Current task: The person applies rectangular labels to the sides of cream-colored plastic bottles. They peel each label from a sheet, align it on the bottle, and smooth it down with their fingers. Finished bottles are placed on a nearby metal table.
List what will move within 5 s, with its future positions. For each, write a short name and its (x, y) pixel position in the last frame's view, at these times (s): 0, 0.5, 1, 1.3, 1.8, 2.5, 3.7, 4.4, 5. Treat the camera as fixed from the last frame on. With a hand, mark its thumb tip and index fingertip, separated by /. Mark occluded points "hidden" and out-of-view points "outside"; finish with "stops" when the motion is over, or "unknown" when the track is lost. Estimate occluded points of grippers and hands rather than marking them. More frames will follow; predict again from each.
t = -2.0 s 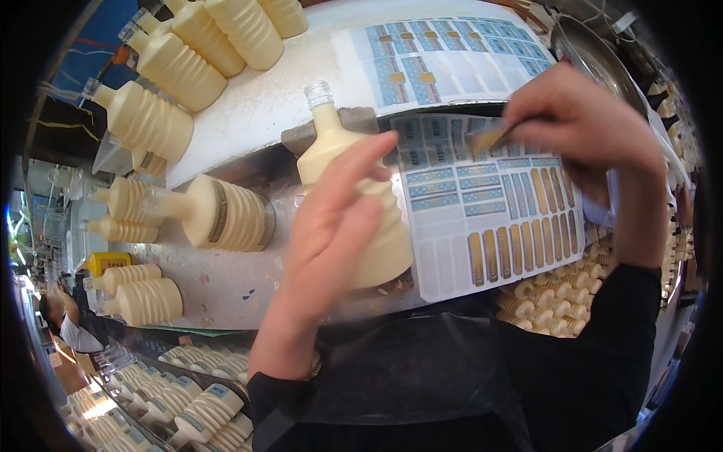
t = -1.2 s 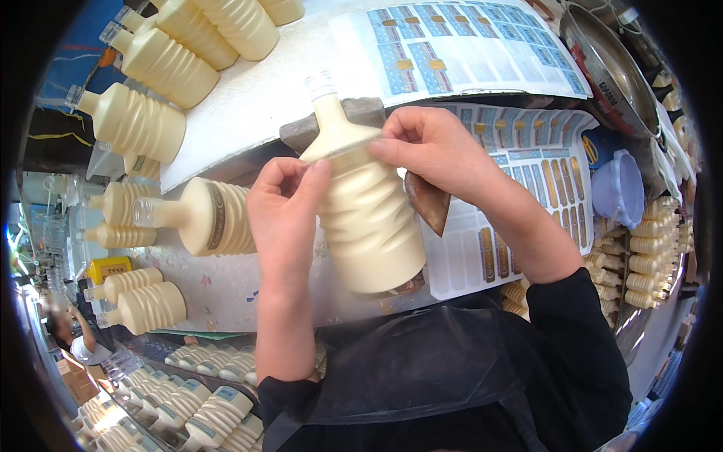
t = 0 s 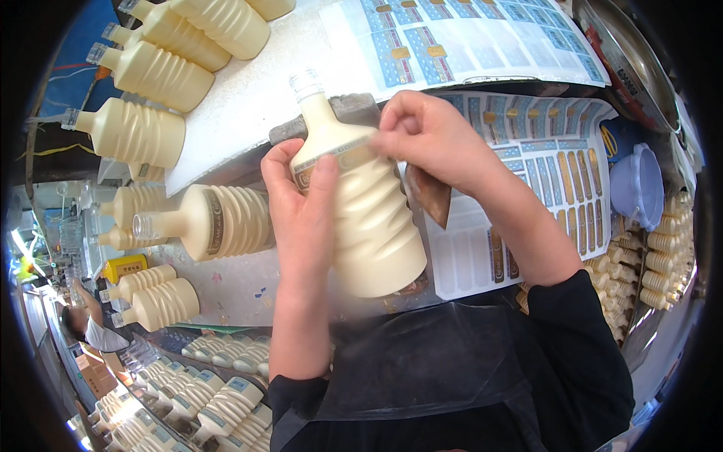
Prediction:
brown flat scraper: (430, 194) (420, 209) (422, 203) (418, 210) (419, 209) (414, 140) (421, 214) (387, 153) (409, 148)
left hand: (325, 156)/(304, 144) (322, 156)/(305, 145) (323, 156)/(305, 143) (322, 157)/(305, 145) (323, 155)/(305, 143) (306, 162)/(309, 144) (299, 167)/(313, 144) unknown
right hand: (371, 140)/(379, 138) (362, 149)/(369, 131) (365, 138)/(369, 131) (364, 142)/(370, 136) (365, 141)/(370, 135) (420, 128)/(422, 107) (361, 161)/(372, 131) (389, 137)/(394, 111) (408, 112)/(393, 119)

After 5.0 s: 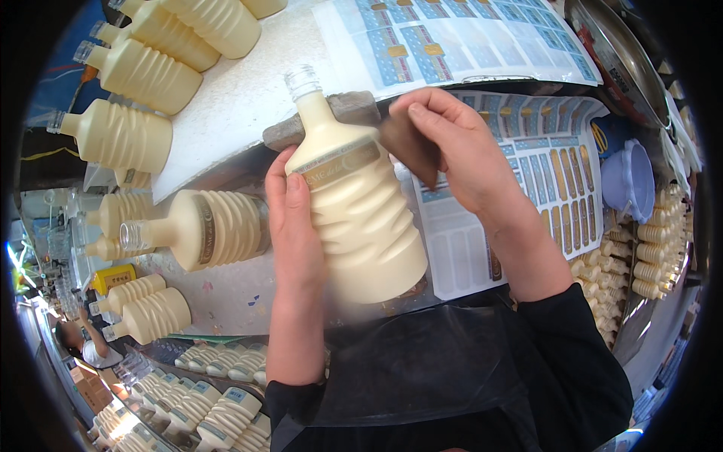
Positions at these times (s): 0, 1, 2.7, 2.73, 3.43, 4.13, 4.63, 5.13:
brown flat scraper: (409, 147) (419, 199) (411, 203) (411, 203) (404, 208) (414, 204) (423, 206) (415, 207)
left hand: (287, 172)/(303, 148) (327, 151)/(302, 145) (332, 147)/(301, 137) (332, 147)/(301, 137) (313, 156)/(300, 140) (330, 160)/(300, 133) (282, 168)/(302, 143) (288, 163)/(315, 143)
right hand: (409, 111)/(392, 118) (359, 144)/(355, 155) (351, 144)/(361, 144) (352, 145)/(360, 144) (347, 151)/(362, 148) (359, 134)/(355, 147) (365, 144)/(367, 133) (360, 150)/(366, 129)

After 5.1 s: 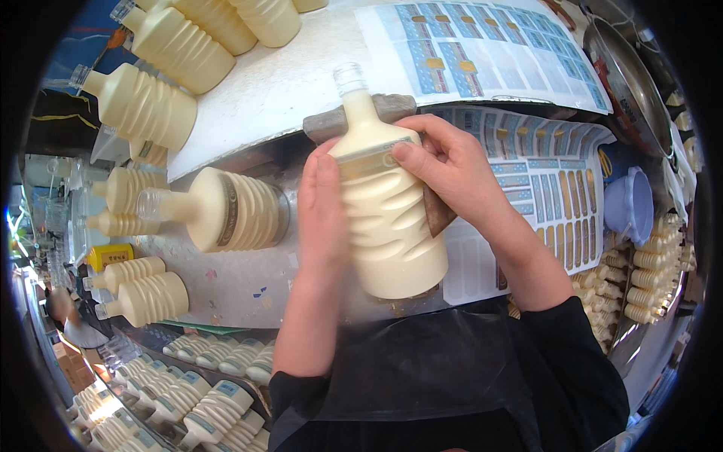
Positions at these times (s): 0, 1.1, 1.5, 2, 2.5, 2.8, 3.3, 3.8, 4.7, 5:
brown flat scraper: (438, 210) (454, 216) (452, 218) (453, 216) (441, 204) (447, 202) (441, 197) (440, 206) (355, 122) (423, 126)
left hand: (320, 155)/(345, 139) (344, 168)/(342, 141) (341, 157)/(345, 145) (317, 162)/(337, 143) (341, 154)/(347, 142) (333, 157)/(343, 141) (359, 167)/(335, 136) (337, 159)/(335, 139) (332, 157)/(350, 142) (328, 159)/(351, 143)
right hand: (394, 149)/(397, 132) (411, 166)/(412, 131) (406, 167)/(411, 130) (408, 167)/(411, 132) (404, 130)/(396, 156) (404, 136)/(395, 162) (402, 133)/(384, 136) (401, 135)/(385, 134) (376, 128)/(375, 89) (430, 122)/(430, 92)

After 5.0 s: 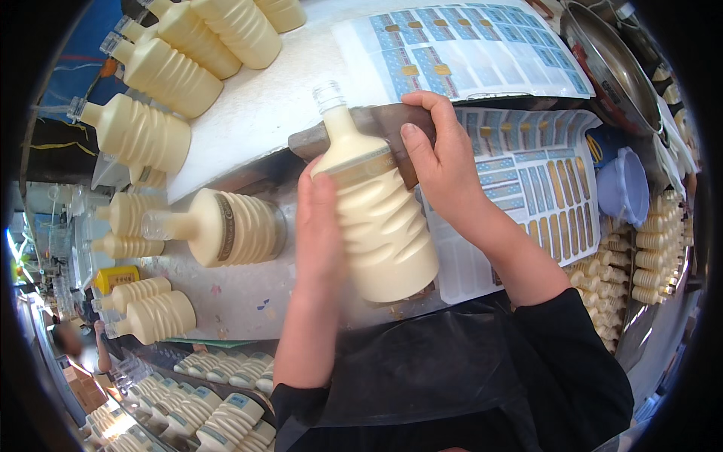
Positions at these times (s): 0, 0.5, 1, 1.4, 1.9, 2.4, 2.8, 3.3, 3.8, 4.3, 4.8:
long gold label: (358, 171) (359, 171) (369, 164) (376, 161) (377, 161) (378, 161) (371, 163) (364, 165) (358, 167) stops
brown flat scraper: (401, 133) (414, 128) (338, 219) (330, 205) (330, 221) (324, 208) (317, 136) (298, 151) (378, 101) (393, 111) (408, 122)
left hand: (315, 172)/(336, 156) (314, 175)/(343, 159) (300, 180)/(340, 151) (298, 183)/(341, 149) (294, 184)/(341, 147) (287, 188)/(339, 150) (298, 183)/(341, 147) (286, 192)/(341, 153) (320, 182)/(320, 158) (382, 227)/(321, 176) (385, 229)/(319, 184)
right hand: (407, 128)/(406, 100) (410, 138)/(413, 106) (374, 225)/(354, 210) (364, 241)/(334, 224) (370, 236)/(344, 223) (354, 235)/(328, 226) (341, 135)/(331, 96) (313, 157)/(305, 121) (385, 115)/(385, 76) (401, 122)/(406, 86) (410, 132)/(417, 97)

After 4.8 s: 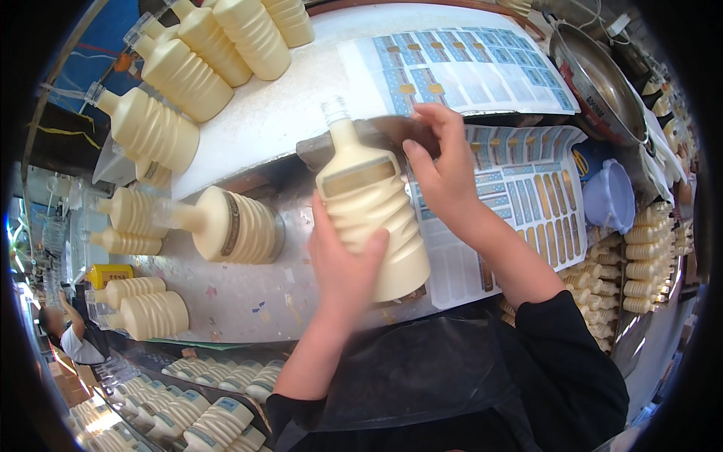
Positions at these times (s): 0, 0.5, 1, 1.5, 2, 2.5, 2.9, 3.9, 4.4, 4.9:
brown flat scraper: (407, 136) (399, 149) (392, 164) (393, 198) (405, 176) (415, 159) (505, 145) (532, 151) (503, 176) (470, 165)
small blue rectangular label: (538, 78) (538, 78) (538, 78) (538, 78) (538, 78) (538, 78) (538, 78) (525, 98) stops
left hand: (382, 233)/(322, 190) (377, 226)/(352, 200) (393, 233)/(327, 173) (388, 230)/(314, 182) (388, 228)/(331, 188) (377, 232)/(314, 181) (370, 258)/(317, 212) (372, 266)/(328, 222) (365, 264)/(325, 223) (379, 277)/(327, 237)
right hand: (408, 144)/(416, 113) (338, 230)/(339, 224) (402, 164)/(406, 138) (401, 200)/(398, 187) (340, 215)/(338, 203) (432, 145)/(428, 132) (504, 101)/(504, 99) (526, 112)/(523, 98) (492, 135)/(489, 113) (455, 125)/(448, 118)

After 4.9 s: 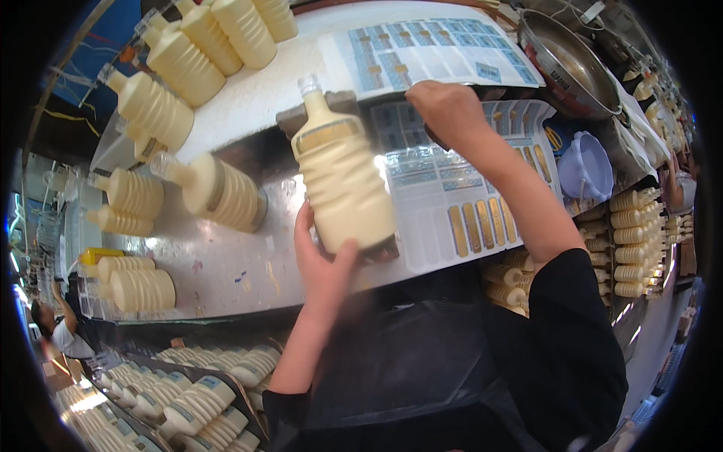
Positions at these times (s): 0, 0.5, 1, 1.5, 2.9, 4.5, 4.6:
brown flat scraper: (436, 136) (431, 129) hidden hidden (416, 251) (433, 252) (433, 252)
blue label with gold emblem: (395, 70) (401, 73) (352, 226) (361, 222) (360, 220) (365, 215) (368, 213)
left hand: (352, 238)/(304, 203) (355, 243)/(312, 207) (317, 223)/(308, 194) (343, 220)/(311, 197) (332, 216)/(310, 194) (364, 241)/(319, 209) (363, 239)/(319, 208)
right hand: (420, 100)/(413, 94) (413, 96)/(408, 83) (396, 237)/(379, 232) (414, 220)/(390, 221) (381, 206)/(375, 186) (407, 198)/(397, 207) (407, 198)/(399, 214)

